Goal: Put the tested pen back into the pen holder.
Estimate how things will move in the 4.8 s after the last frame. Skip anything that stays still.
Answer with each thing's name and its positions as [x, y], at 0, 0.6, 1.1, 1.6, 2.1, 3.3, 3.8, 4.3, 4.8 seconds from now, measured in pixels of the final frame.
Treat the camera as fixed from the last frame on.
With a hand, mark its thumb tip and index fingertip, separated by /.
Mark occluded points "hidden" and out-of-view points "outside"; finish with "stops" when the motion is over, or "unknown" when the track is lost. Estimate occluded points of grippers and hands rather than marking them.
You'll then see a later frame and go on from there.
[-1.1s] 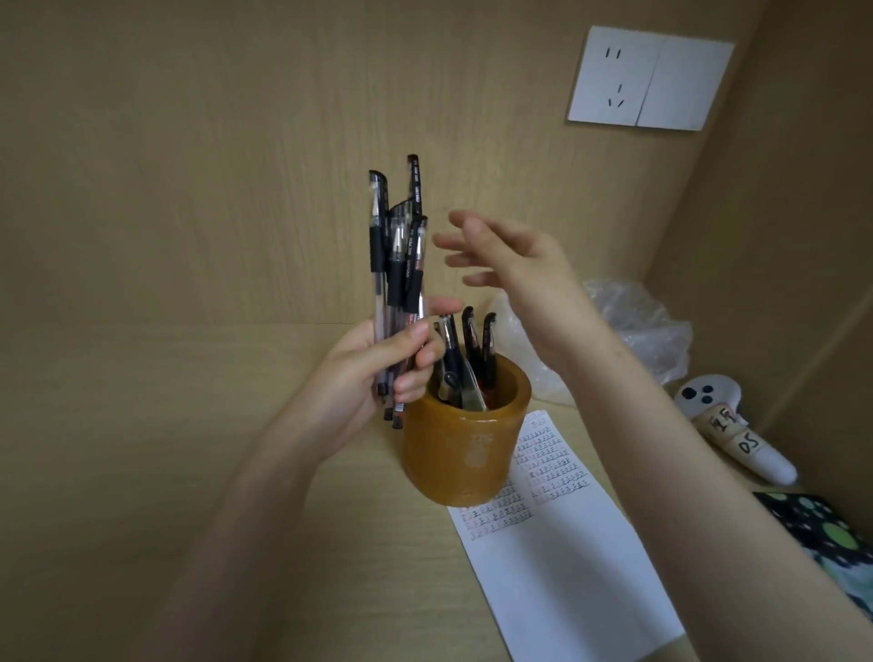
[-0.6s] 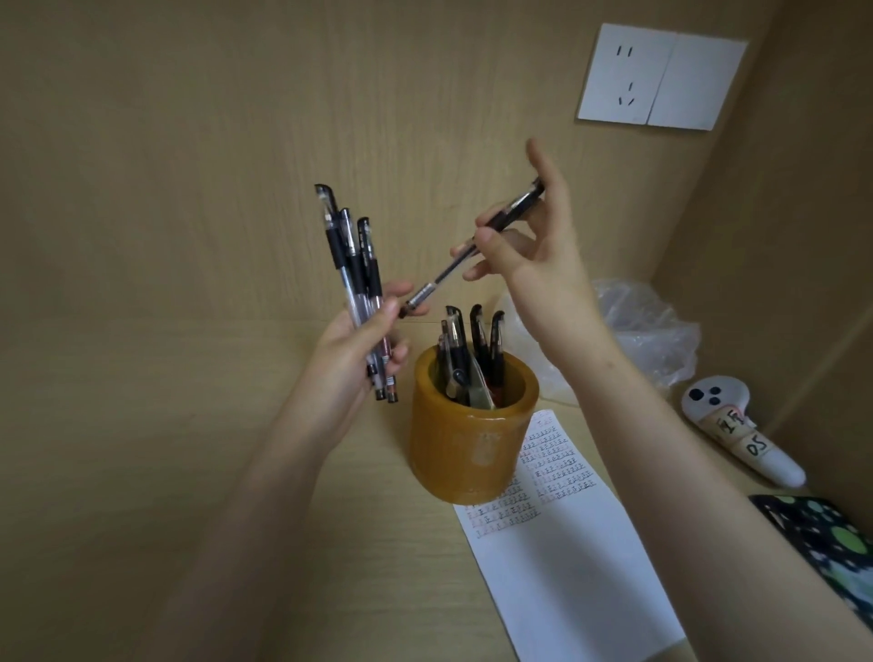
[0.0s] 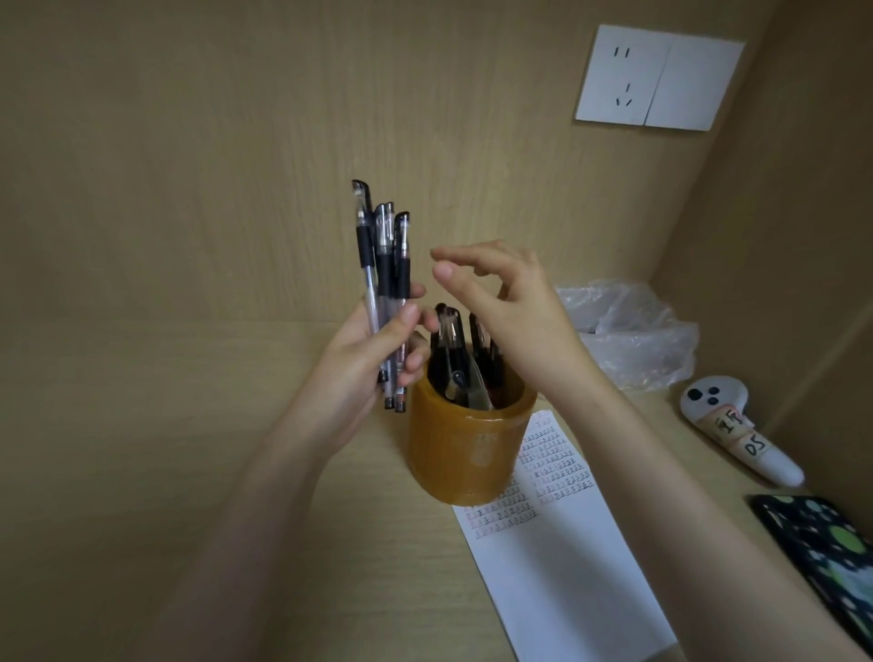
bunch of black gel pens: [379, 293] [360, 285] [370, 288] [363, 281] [367, 279] [484, 309] [453, 371] [453, 363] [456, 361]
red-ink gel pen with black grip: [402, 310] [546, 278] [535, 303] [523, 331] [508, 364] stops
left hand: [424, 303]/[434, 289] [397, 298]/[422, 278] [407, 302]/[432, 281] [402, 288]/[417, 270] [403, 291]/[424, 271] [457, 376]/[447, 296] [447, 357]/[435, 286] [452, 325]/[443, 283] [463, 351]/[450, 295]
right hand: [437, 266]/[428, 249] [568, 219]/[564, 199] [473, 322]/[468, 293] [446, 294]/[461, 292] [440, 237]/[438, 211] [470, 251]/[496, 189] [436, 311]/[427, 286] [471, 311]/[458, 247] [474, 331]/[526, 227]

